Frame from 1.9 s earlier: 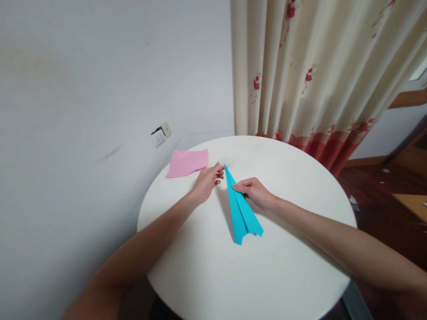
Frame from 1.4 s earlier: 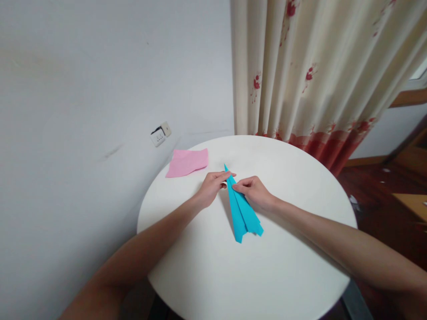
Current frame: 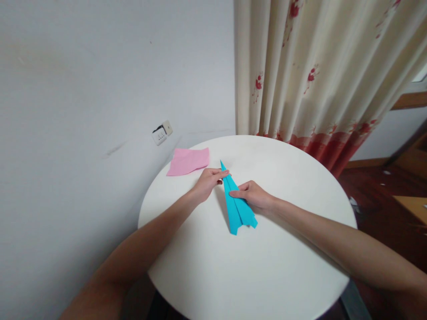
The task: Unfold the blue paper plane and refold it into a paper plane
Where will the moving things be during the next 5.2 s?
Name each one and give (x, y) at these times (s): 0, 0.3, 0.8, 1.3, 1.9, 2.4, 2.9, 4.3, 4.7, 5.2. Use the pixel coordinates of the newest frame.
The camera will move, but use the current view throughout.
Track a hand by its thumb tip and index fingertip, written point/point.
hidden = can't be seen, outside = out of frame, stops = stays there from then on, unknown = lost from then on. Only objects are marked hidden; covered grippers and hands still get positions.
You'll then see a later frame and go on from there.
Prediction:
blue paper plane: (236, 203) (228, 191) (224, 185) (241, 203) (241, 207) (245, 203) (239, 206) (242, 210) (242, 205) (242, 201)
left hand: (230, 172)/(230, 178) (219, 162)/(220, 166) (212, 158)/(212, 162) (234, 176)/(236, 180) (233, 178)/(236, 176) (234, 176)/(228, 180) (232, 172)/(236, 174) (216, 159)/(223, 161) (238, 179)/(242, 186) (239, 179)/(242, 183)
right hand: (229, 194)/(233, 200) (229, 198)/(233, 205) (236, 185)/(239, 196) (231, 184)/(239, 193) (234, 182)/(235, 190) (230, 185)/(231, 195) (230, 185)/(227, 195) (228, 191)/(229, 201) (229, 187)/(232, 197) (230, 186)/(231, 196)

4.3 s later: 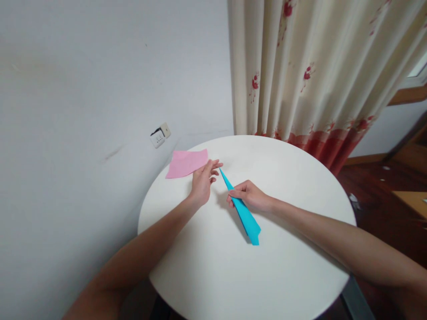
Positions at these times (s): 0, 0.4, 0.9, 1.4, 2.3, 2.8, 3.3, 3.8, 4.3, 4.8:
blue paper plane: (243, 212) (242, 207) (242, 202) (239, 195) (231, 184) (229, 181) (216, 171) (234, 189) (233, 195) (233, 189)
left hand: (215, 160)/(222, 162) (238, 180)/(242, 187) (238, 180)/(242, 183) (232, 175)/(232, 178) (234, 176)/(237, 180) (232, 174)/(234, 175) (217, 162)/(218, 165) (229, 171)/(232, 173) (200, 154)/(202, 156) (234, 177)/(236, 183)
right hand: (228, 193)/(229, 202) (229, 189)/(232, 199) (230, 187)/(231, 197) (230, 193)/(232, 199) (232, 184)/(242, 195) (235, 183)/(240, 195) (243, 178)/(240, 186) (232, 187)/(245, 195) (231, 193)/(246, 199) (232, 186)/(243, 197)

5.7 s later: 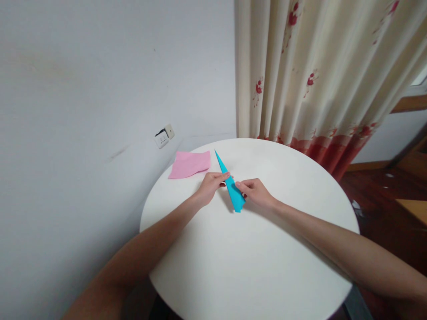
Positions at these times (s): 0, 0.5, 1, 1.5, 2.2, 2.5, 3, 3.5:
blue paper plane: (232, 188) (231, 198) (234, 203) (249, 200) (241, 166) (241, 170) (239, 182) (240, 188)
left hand: (230, 174)/(232, 179) (225, 169)/(227, 172) (210, 159)/(212, 158) (231, 195)/(234, 191) (233, 177)/(233, 180) (237, 180)/(238, 183) (239, 183)/(234, 196) (223, 167)/(224, 177)
right hand: (235, 182)/(237, 195) (229, 198)/(238, 206) (232, 200)/(243, 205) (242, 197)/(249, 201) (243, 172)/(239, 181) (238, 180)/(240, 186) (244, 185)/(248, 192) (250, 191)/(251, 195)

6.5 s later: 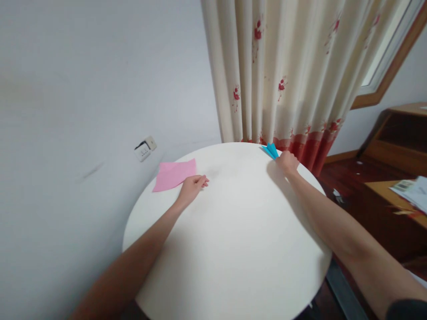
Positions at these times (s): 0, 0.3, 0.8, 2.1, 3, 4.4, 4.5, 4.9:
pink paper sheet: (175, 174) (175, 174) (172, 176) (228, 197) (230, 194) stops
left hand: (207, 176)/(209, 182) (191, 175)/(190, 171) (187, 185)/(188, 178) (222, 189)/(226, 189) (222, 204)/(224, 190) (209, 188)/(205, 179) (208, 189)/(203, 185) (209, 195)/(206, 193)
right hand: (279, 158)/(281, 157) (260, 163)/(259, 165) (231, 192)/(230, 194) (249, 171)/(245, 164) (233, 189)/(234, 189) (244, 172)/(247, 165) (246, 175)/(250, 176) (249, 182)/(250, 184)

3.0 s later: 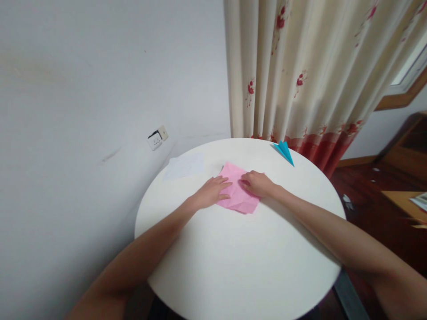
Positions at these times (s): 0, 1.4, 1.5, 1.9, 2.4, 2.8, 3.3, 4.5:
pink paper sheet: (238, 188) (238, 189) (238, 189) (238, 187) (237, 175) (236, 172) (235, 170) (235, 176)
left hand: (230, 197)/(233, 184) (218, 181)/(213, 172) (216, 182)/(212, 178) (217, 187)/(214, 185) (217, 178)/(214, 179) (216, 172)/(216, 176) (214, 169)/(214, 168) (218, 173)/(213, 168)
right hand: (242, 183)/(242, 184) (254, 168)/(257, 161) (255, 171)/(259, 173) (258, 179)/(259, 180) (255, 167)/(256, 167) (253, 162)/(256, 164) (255, 164)/(255, 161) (253, 166)/(253, 159)

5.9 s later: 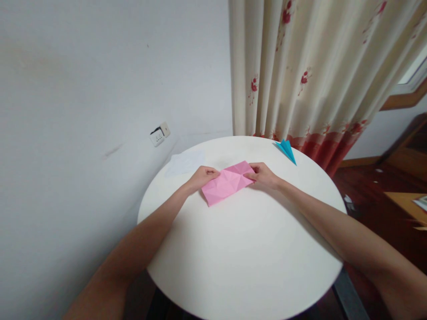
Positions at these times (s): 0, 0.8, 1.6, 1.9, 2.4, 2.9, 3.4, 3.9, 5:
pink paper sheet: (228, 183) (233, 182) (237, 186) (236, 186) (236, 186) (236, 187) (235, 187) (233, 189) (233, 192)
left hand: (222, 175)/(221, 177) (224, 180)/(226, 171) (237, 190)/(237, 177) (235, 188)/(234, 174) (235, 191)/(235, 177) (236, 191)/(236, 177) (234, 192)/(234, 179) (227, 192)/(224, 179) unknown
right hand: (244, 176)/(242, 176) (248, 176)/(247, 164) (237, 189)/(233, 176) (235, 188)/(232, 175) (235, 189)/(233, 176) (235, 189)/(235, 176) (236, 189)/(236, 177) (238, 190)/(237, 178) (236, 195)/(234, 181)

